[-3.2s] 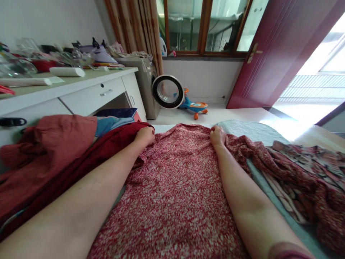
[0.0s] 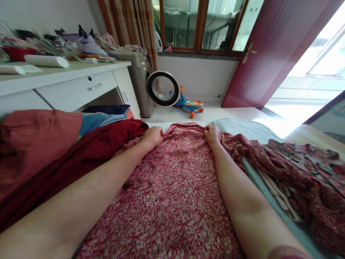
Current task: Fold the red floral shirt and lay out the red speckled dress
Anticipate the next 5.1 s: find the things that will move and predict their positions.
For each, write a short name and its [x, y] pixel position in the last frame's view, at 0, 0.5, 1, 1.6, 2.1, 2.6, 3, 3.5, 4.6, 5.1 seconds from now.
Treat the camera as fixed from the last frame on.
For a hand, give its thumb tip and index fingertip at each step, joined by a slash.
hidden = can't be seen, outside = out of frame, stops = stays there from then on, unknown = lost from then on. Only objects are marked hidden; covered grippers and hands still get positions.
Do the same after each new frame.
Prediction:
red speckled dress: [174, 187] [175, 187] [176, 187] [177, 185] [177, 185] [177, 186] [177, 186] [177, 186] [178, 189] [181, 192]
left hand: [161, 137]/[162, 137] [166, 129]/[163, 131] [165, 129]/[164, 128] [168, 127]/[168, 127] [170, 130]/[169, 125] [178, 135]/[175, 129] [168, 132]/[166, 131] [192, 143]/[189, 136] [200, 167]/[197, 152] [194, 162]/[189, 156]
right hand: [206, 130]/[204, 129] [206, 130]/[204, 128] [205, 130]/[204, 130] [206, 127]/[204, 126] [200, 132]/[201, 128] [195, 131]/[195, 129] [197, 132]/[199, 128] [195, 132]/[197, 129] [201, 131]/[202, 130] [204, 143]/[201, 145]

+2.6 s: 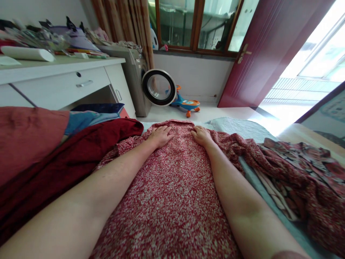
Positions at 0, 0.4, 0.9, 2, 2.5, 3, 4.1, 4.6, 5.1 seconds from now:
red speckled dress: [174, 187] [173, 187] [173, 188] [174, 190] [177, 194] [176, 203] [174, 230] [172, 241] outside
left hand: [174, 135]/[171, 128] [164, 132]/[162, 130] [189, 143]/[185, 136] [197, 168]/[193, 152] [190, 162]/[185, 156] [149, 194]/[148, 175] outside/[71, 236] outside outside
right hand: [192, 130]/[192, 128] [193, 131]/[196, 127] [191, 132]/[193, 129] [198, 130]/[198, 129] [200, 143]/[198, 145] [217, 174]/[217, 165] outside/[219, 247] outside outside

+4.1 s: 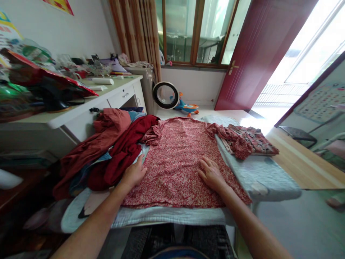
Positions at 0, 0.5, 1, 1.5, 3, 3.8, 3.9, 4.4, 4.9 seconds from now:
left hand: [145, 167]/[143, 155] [141, 173]/[139, 160] [163, 178]/[168, 171] [165, 187]/[167, 185] [194, 208]/[194, 207] [213, 195]/[215, 191] [216, 190]/[219, 184] [219, 188]/[219, 177] [226, 196]/[224, 181]
right hand: [199, 170]/[199, 161] [189, 172]/[188, 163] [180, 193]/[177, 181] [210, 186]/[206, 184] [214, 187]/[212, 179] [225, 171]/[222, 167] [223, 170]/[222, 165] [224, 174]/[225, 175] [233, 188]/[232, 177]

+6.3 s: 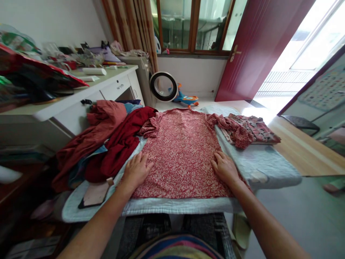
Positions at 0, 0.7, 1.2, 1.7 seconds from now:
left hand: [151, 164]/[147, 155] [135, 164]/[134, 153] [135, 169]/[133, 166] [189, 159]/[188, 150]
right hand: [213, 160]/[213, 156] [212, 170]/[211, 162] [210, 172]/[209, 164] [194, 152]/[191, 145]

